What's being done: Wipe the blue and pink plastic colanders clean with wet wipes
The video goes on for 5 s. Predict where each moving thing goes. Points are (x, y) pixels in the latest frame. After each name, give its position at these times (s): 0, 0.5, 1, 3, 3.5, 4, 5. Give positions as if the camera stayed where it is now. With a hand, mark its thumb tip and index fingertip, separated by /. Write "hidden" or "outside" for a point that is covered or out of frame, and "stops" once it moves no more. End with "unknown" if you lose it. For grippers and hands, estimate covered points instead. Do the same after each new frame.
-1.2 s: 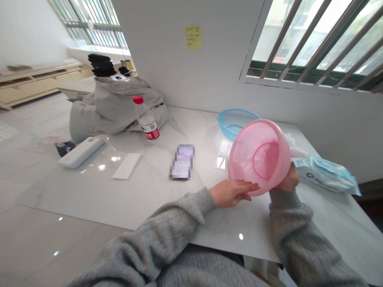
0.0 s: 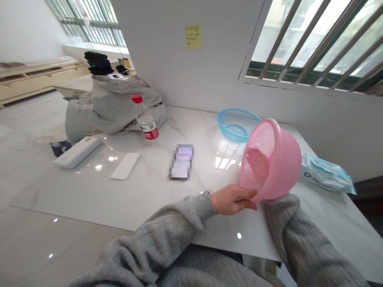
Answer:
pink plastic colander: (271, 160) (271, 156) (252, 148) (245, 148) (246, 150) (246, 149) (237, 146)
left hand: (258, 208)/(264, 205) (253, 193)/(261, 183) (244, 184)/(251, 169) (244, 186)/(248, 186) (243, 188)/(251, 189) (244, 189)/(253, 186) (244, 181)/(250, 179)
right hand: (258, 158)/(255, 153) (229, 169)/(237, 165) (230, 169)/(235, 162) unknown

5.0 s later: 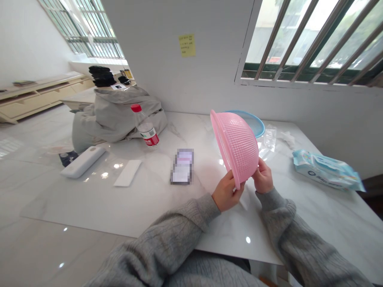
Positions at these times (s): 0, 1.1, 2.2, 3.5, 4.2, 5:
pink plastic colander: (236, 147) (227, 145) (243, 151) (242, 174) stops
white wet wipe: hidden hidden (270, 171) (248, 172) (249, 172) (251, 172)
left hand: (245, 183)/(250, 181) (240, 179)/(245, 175) (247, 187)/(252, 186) (235, 172)/(238, 160) (237, 170)/(241, 162) (233, 169)/(240, 164)
right hand: (250, 163)/(247, 157) (242, 170)/(245, 152) (277, 160)/(281, 148) (260, 159)/(252, 142) (257, 151)/(251, 140) (260, 160)/(260, 134)

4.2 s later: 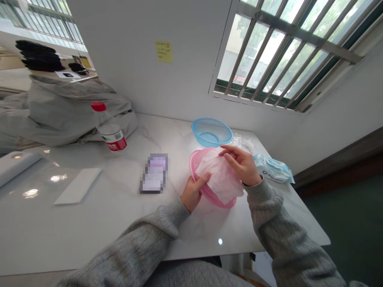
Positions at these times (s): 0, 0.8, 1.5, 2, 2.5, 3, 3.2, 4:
white wet wipe: (220, 175) (222, 175) (217, 179) (217, 175) (215, 176) (215, 178) (217, 178) (221, 164)
right hand: (226, 156)/(221, 147) (228, 163)/(227, 142) (213, 177)/(211, 156) (215, 178)/(208, 162) (210, 183)/(203, 167) (213, 177)/(203, 165) (218, 176)/(210, 161) (225, 164)/(214, 150)

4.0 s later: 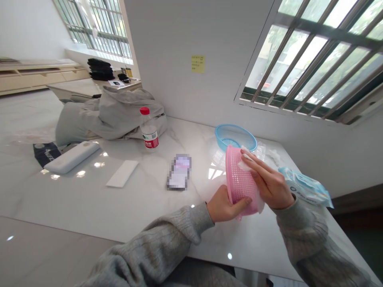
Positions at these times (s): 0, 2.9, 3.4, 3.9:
pink plastic colander: (243, 181) hidden (234, 194) (234, 196)
right hand: (253, 172)/(243, 157) (248, 170)/(241, 155) (255, 183)/(255, 162) (248, 167)/(242, 151)

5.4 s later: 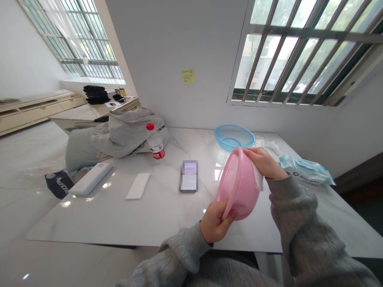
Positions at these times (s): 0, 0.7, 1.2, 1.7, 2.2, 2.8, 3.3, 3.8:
pink plastic colander: (239, 183) (222, 171) (222, 177) (233, 190) (234, 190) (245, 184) stops
white wet wipe: (258, 174) (243, 175) (226, 184) (222, 188) (247, 182) (250, 172) (246, 167) (250, 178)
left hand: (236, 211)/(235, 218) (216, 185)/(221, 180) (210, 177)/(212, 171) (212, 181)/(216, 176) (214, 185)/(217, 181) (250, 186)/(254, 171) (252, 178)/(252, 178) (255, 193)/(255, 173)
right hand: (241, 149)/(240, 159) (237, 166)/(235, 154) (228, 167)/(225, 148) (222, 185)/(221, 166) (250, 182)/(243, 170) (268, 175)/(264, 167) (258, 180)/(261, 180) (261, 170)/(260, 166)

